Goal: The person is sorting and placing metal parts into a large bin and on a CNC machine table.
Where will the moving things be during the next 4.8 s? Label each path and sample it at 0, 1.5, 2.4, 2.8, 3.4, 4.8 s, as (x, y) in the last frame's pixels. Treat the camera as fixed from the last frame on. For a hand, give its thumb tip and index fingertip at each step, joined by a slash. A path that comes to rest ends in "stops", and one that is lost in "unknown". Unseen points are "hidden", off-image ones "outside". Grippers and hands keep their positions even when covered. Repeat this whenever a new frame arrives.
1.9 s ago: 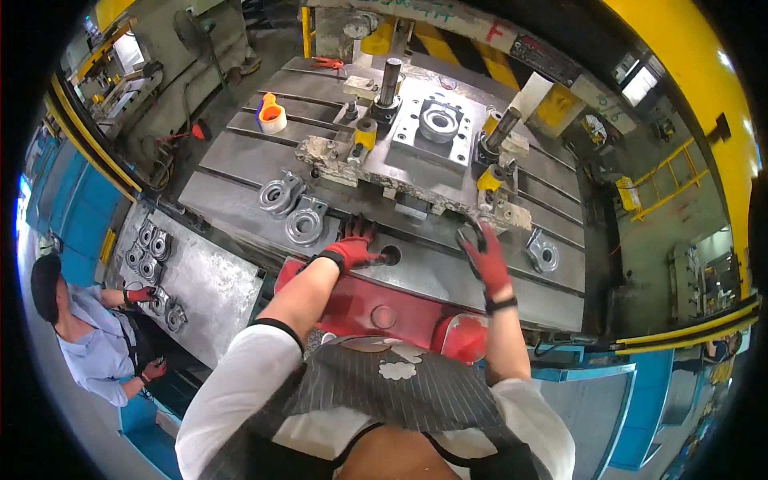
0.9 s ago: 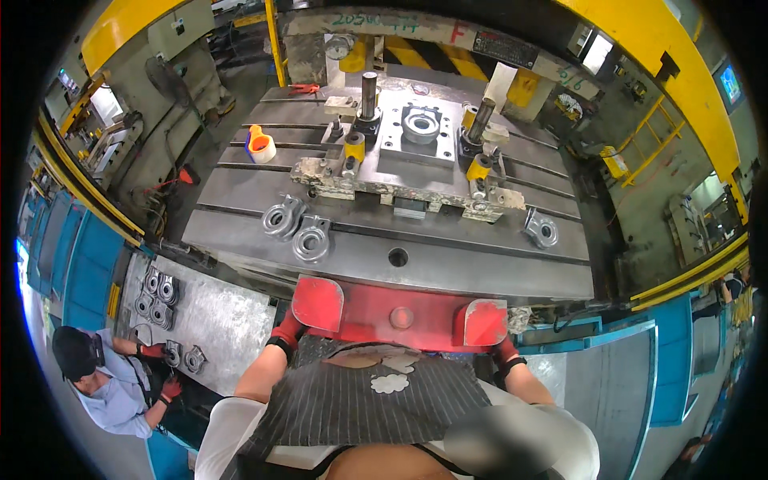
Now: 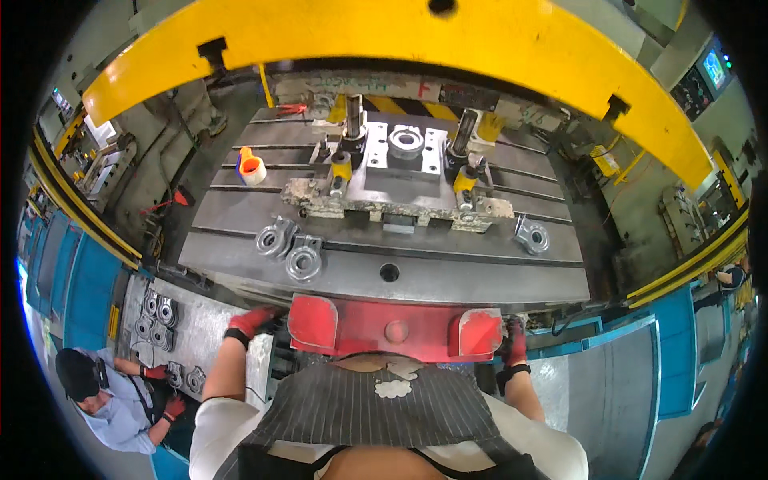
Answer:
ring-shaped metal bracket: (406, 139) (373, 149) (298, 248) (293, 252) stops
left hand: (274, 309)/(283, 311) (372, 170)/(364, 133) (302, 274)/(289, 238) (310, 287)/(298, 256) (317, 297)/(310, 273) (326, 299)/(317, 275)
right hand: (505, 328)/(506, 318) (475, 317)/(485, 301) (472, 311)/(484, 299) (468, 313)/(481, 300) (468, 318)/(476, 301) (525, 245)/(532, 229)

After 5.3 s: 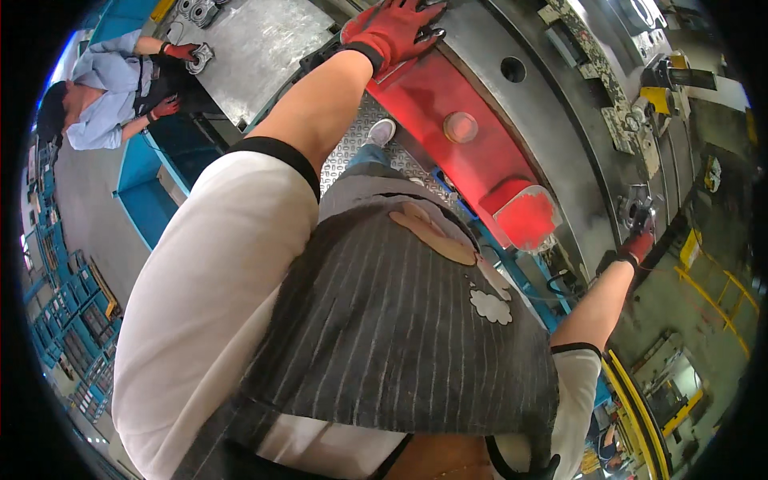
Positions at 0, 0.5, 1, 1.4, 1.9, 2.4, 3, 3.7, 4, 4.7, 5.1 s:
ring-shaped metal bracket: (638, 209) (613, 200) (607, 222) (607, 272) (611, 205) (564, 261) (527, 277) (442, 378) (428, 385) (447, 361) (455, 366)
left hand: (436, 34)/(450, 4) (439, 36)/outside (416, 34)/(428, 3) (410, 25)/outside (544, 125)/(565, 108) (558, 216)/(581, 214) (534, 252)/(554, 253) (456, 348)/(469, 356) (444, 371)/(449, 368) (456, 324)/(483, 332) (455, 318)/(485, 334)
right hand: (638, 218)/(644, 218) (622, 214)/(624, 196) (626, 251)/(624, 220) (596, 288)/(613, 266) (564, 234)/(594, 225) (541, 309)/(558, 319) (495, 300)/(522, 318) (411, 387)/(428, 394) (402, 388)/(419, 398) (400, 359)/(434, 396) (398, 353)/(429, 378)

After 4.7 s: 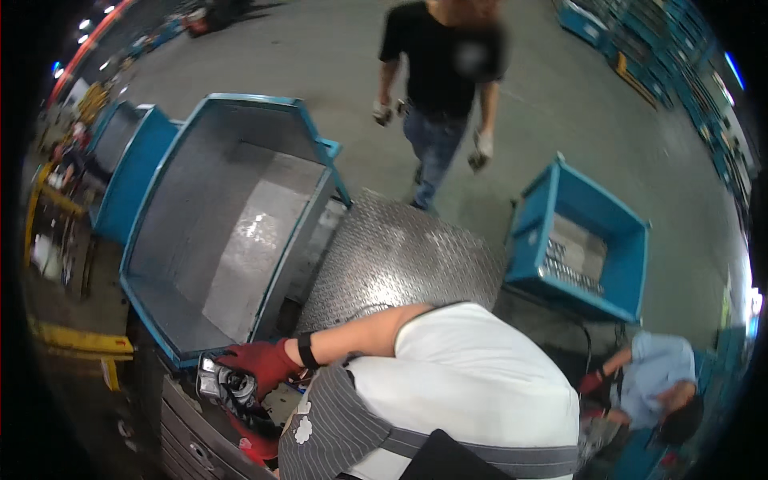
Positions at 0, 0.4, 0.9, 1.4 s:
ring-shaped metal bracket: (230, 383) (223, 381) (229, 451) outside
left hand: (246, 401)/(225, 396) (250, 407)/(224, 402) (235, 464)/(224, 451) outside
right hand: (263, 404)/(214, 357) (267, 404)/(230, 376) (272, 448)/(234, 444) outside

